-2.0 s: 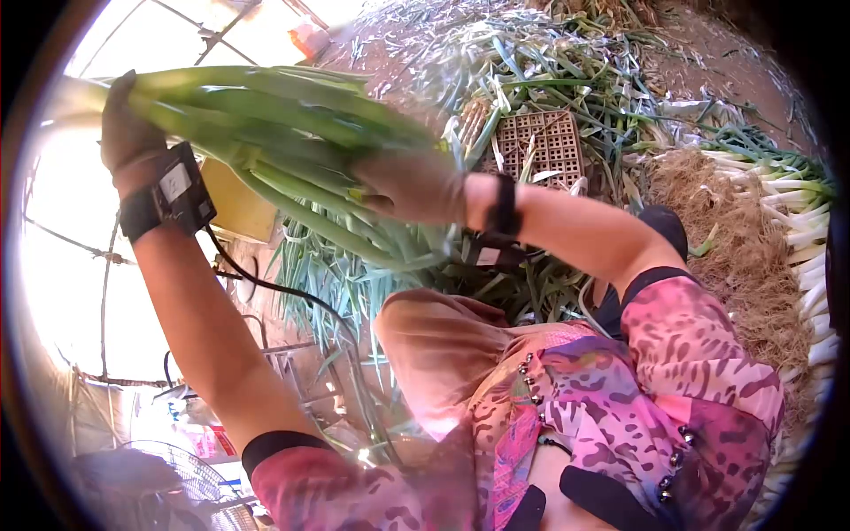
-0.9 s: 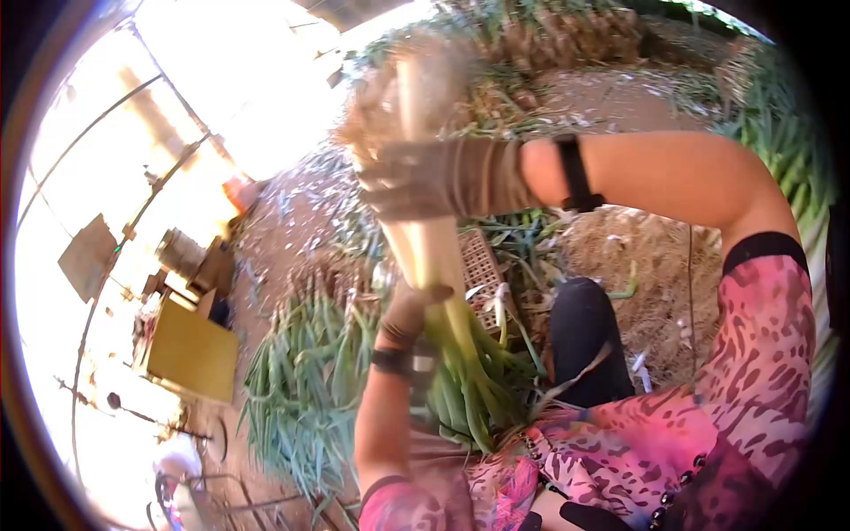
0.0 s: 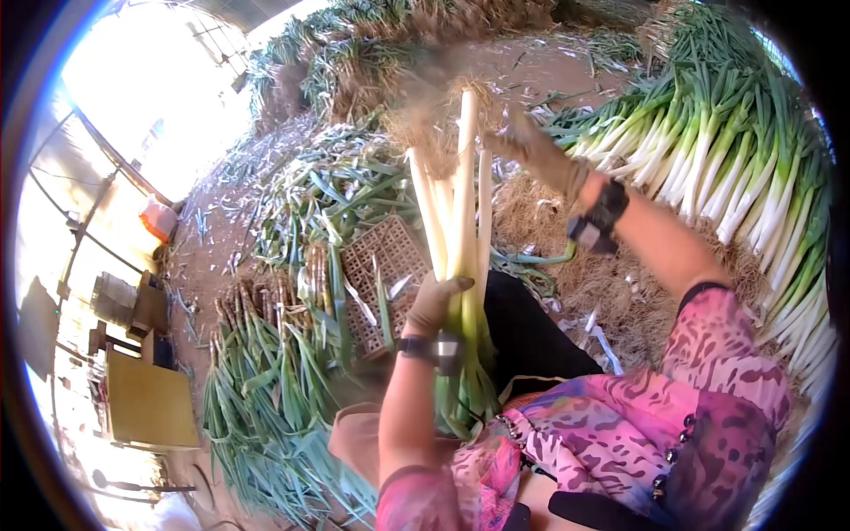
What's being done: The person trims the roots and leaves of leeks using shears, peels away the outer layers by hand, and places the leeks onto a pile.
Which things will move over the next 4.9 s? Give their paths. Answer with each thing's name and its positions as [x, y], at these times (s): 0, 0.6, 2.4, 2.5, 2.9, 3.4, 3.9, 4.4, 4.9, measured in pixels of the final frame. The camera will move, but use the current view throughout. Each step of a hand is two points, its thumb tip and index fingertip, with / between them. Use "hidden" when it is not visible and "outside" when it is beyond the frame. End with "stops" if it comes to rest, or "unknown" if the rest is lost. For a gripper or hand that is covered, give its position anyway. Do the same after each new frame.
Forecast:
bunch of peeled leeks: [460, 265] [488, 259] [720, 164] [801, 163] hidden hidden hidden hidden hidden
left hand: [467, 281]/[473, 266] [496, 294]/[499, 280] [684, 207]/[689, 187] [750, 169]/[756, 148] [697, 138]/[688, 118] [598, 179]/[591, 169] [530, 194]/[532, 192] [541, 241]/[540, 239] [535, 295]/[532, 289]
right hand: [479, 145]/[481, 118] [500, 186]/[494, 185] [709, 210]/[705, 163] [782, 203]/[790, 159] unknown

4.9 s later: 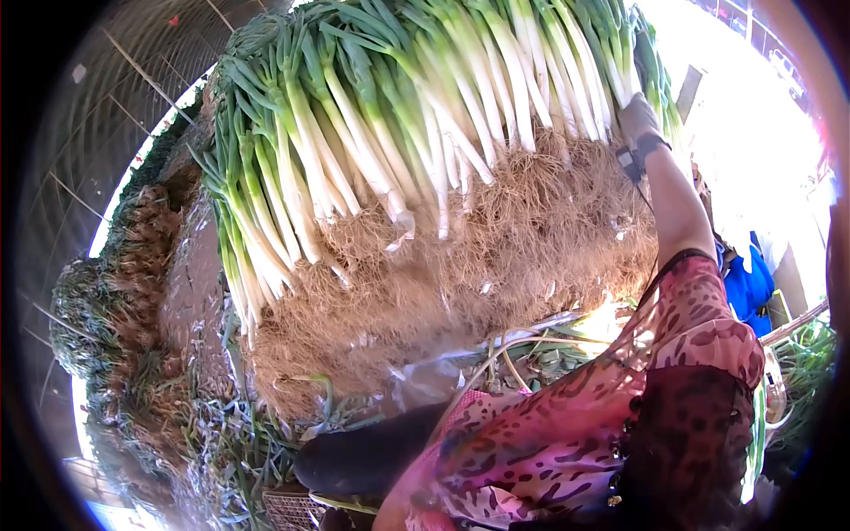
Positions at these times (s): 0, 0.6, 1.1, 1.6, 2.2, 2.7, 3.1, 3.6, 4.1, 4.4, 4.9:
bunch of peeled leeks: [627, 82] [626, 66] [623, 65] hidden hidden hidden hidden hidden hidden hidden hidden
left hand: [331, 480]/[327, 475] [353, 484]/[345, 477] [360, 479]/[348, 471] outside outside outside outside outside outside outside outside
right hand: [628, 106]/[637, 100] [620, 81]/[643, 87] [645, 290]/[649, 285] [293, 499]/[272, 472] outside outside outside outside outside outside outside

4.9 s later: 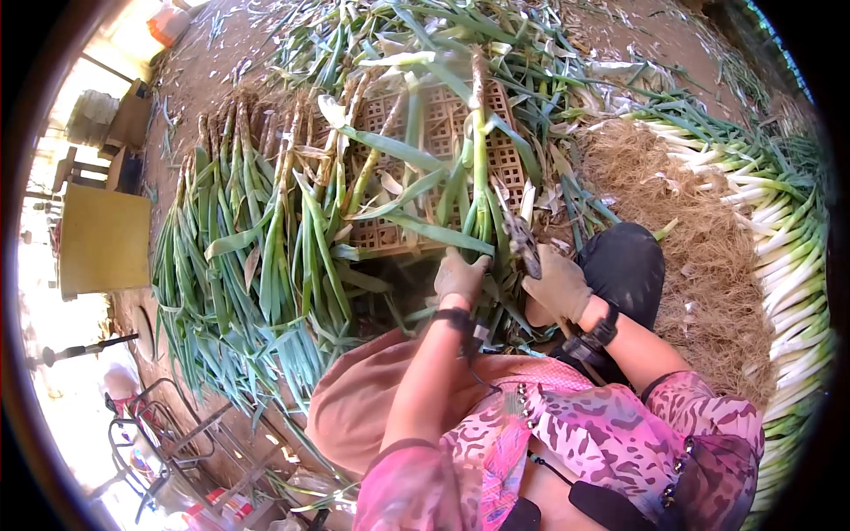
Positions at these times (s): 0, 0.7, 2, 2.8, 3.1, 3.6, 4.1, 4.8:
metal trimming tool with hose: [522, 244] [498, 288] [485, 210] [491, 226] [473, 285] [465, 257] [450, 251] [437, 258]
leek: [479, 179] [451, 202] [463, 173] stops
leek: hidden [365, 181] [366, 169] [376, 151] [402, 206] [405, 193] [375, 206] [384, 233]
left hand: [480, 256]/[458, 254] [467, 285]/[451, 283] [387, 210]/[372, 198] [394, 167]/[390, 172] [431, 252]/[416, 256] [454, 245]/[432, 245] [410, 254]/[388, 249] [415, 271]/[403, 265]
right hand: [528, 279]/[539, 258] [516, 327]/[526, 302] [496, 252]/[507, 228] [496, 260]/[508, 240] [497, 313]/[504, 294] [483, 290]/[492, 269] [468, 282]/[475, 261] [459, 290]/[468, 268]

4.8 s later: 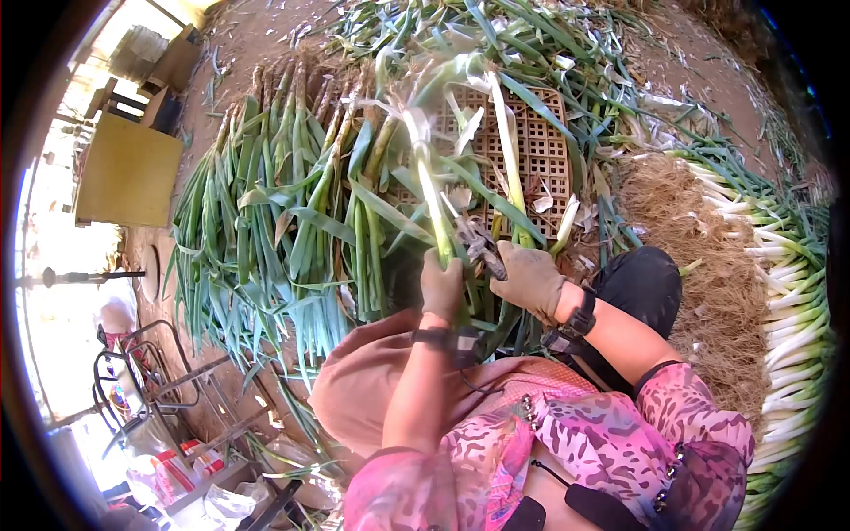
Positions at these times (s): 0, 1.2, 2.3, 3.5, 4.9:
metal trimming tool with hose: [481, 247] [475, 174] [492, 210] [478, 256] [462, 203]
leek: [434, 212] [474, 233] [457, 146] stops
leek: hidden hidden hidden [439, 175] [429, 193]
left hand: [454, 256]/[443, 249] [499, 283]/[488, 267] [396, 29]/[396, 20] [438, 236]/[444, 234] [468, 253]/[465, 245]
right hand: [496, 282]/[508, 262] [485, 209]/[495, 187] [502, 243]/[516, 227] [488, 289]/[500, 266] [473, 237]/[485, 217]

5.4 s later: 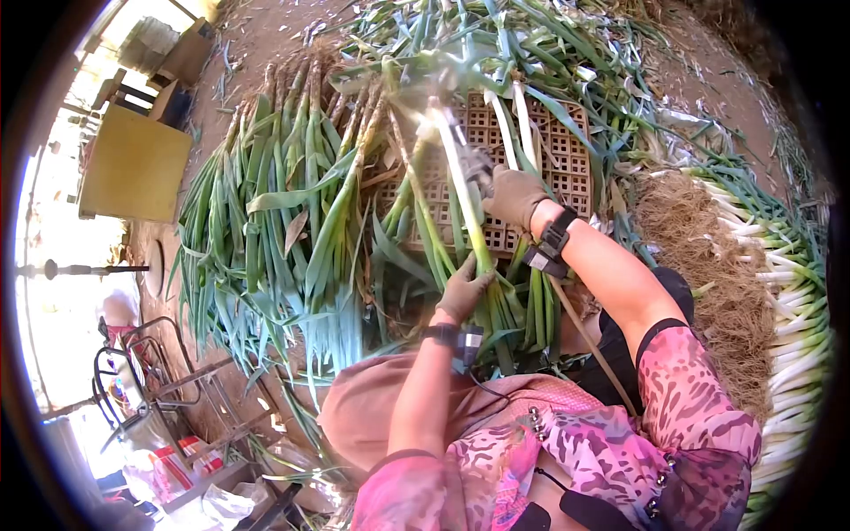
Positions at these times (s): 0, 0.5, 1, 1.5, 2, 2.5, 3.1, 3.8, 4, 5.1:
metal trimming tool with hose: [477, 166] [513, 212] [514, 290] [463, 208] [468, 203] [512, 212] [496, 273] [465, 202] [469, 233] [481, 203]
leek: [470, 219] [498, 197] stops
thin leek: [421, 202] [418, 203] [458, 221] [460, 231] [481, 242] [488, 177] stops
leek: [405, 183] [405, 183] [405, 183] [405, 183] [405, 183] [415, 187] [444, 210] [452, 229] [433, 239] [478, 232]
left hand: [494, 275]/[487, 253] [441, 233]/[421, 230] [474, 240]/[468, 240] [486, 261]/[483, 259] [496, 285]/[492, 284] [442, 227]/[419, 227] [465, 250]/[463, 248] [466, 255]/[470, 256] [434, 252]/[456, 256] [498, 264]/[493, 270]
right hand: [487, 197]/[499, 185] [522, 243]/[536, 227] [527, 321]/[539, 302] [477, 238]/[488, 222] [485, 229]/[496, 214] [518, 245]/[536, 232] [509, 309]/[522, 290] [473, 236]/[487, 224] [481, 260]/[493, 244] [491, 232]/[506, 218]

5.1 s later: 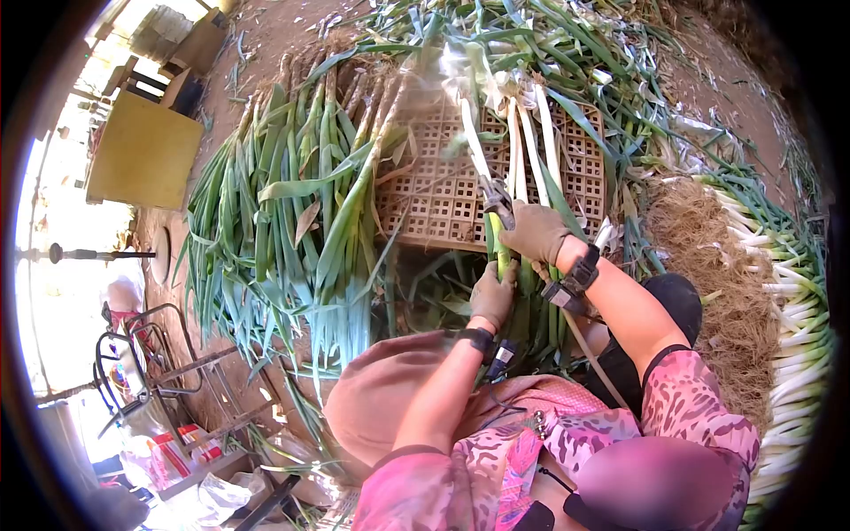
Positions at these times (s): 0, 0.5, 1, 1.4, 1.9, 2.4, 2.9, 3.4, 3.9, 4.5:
metal trimming tool with hose: [497, 200] [527, 212] [493, 272] [482, 259] [484, 210] [493, 209] [467, 178] [456, 176] [492, 175] [500, 209]
leek: [497, 228] [497, 156] stops
leek: [368, 173] [366, 172] [439, 202] [433, 208] [463, 196] [473, 195] [470, 217] [470, 215] [489, 216] [489, 216]
leek: hidden hidden hidden hidden [369, 168] [369, 168] [369, 168] [369, 168] [369, 168] [419, 193]
left hand: [511, 262]/[505, 268] [385, 202]/[359, 194] [426, 235]/[416, 232] [436, 255]/[425, 248] [475, 229]/[477, 244] [491, 242]/[490, 246] [500, 280]/[502, 284] [504, 284]/[507, 290] [412, 228]/[393, 228] [430, 241]/[407, 232]
right hand: [506, 230]/[521, 216] [534, 249]/[549, 233] [508, 307]/[518, 286] [492, 296]/[505, 280] [489, 241]/[506, 226] [498, 241]/[514, 223] [479, 208]/[492, 193] [471, 201]/[482, 183] [502, 201]/[514, 197] [503, 244]/[520, 228]

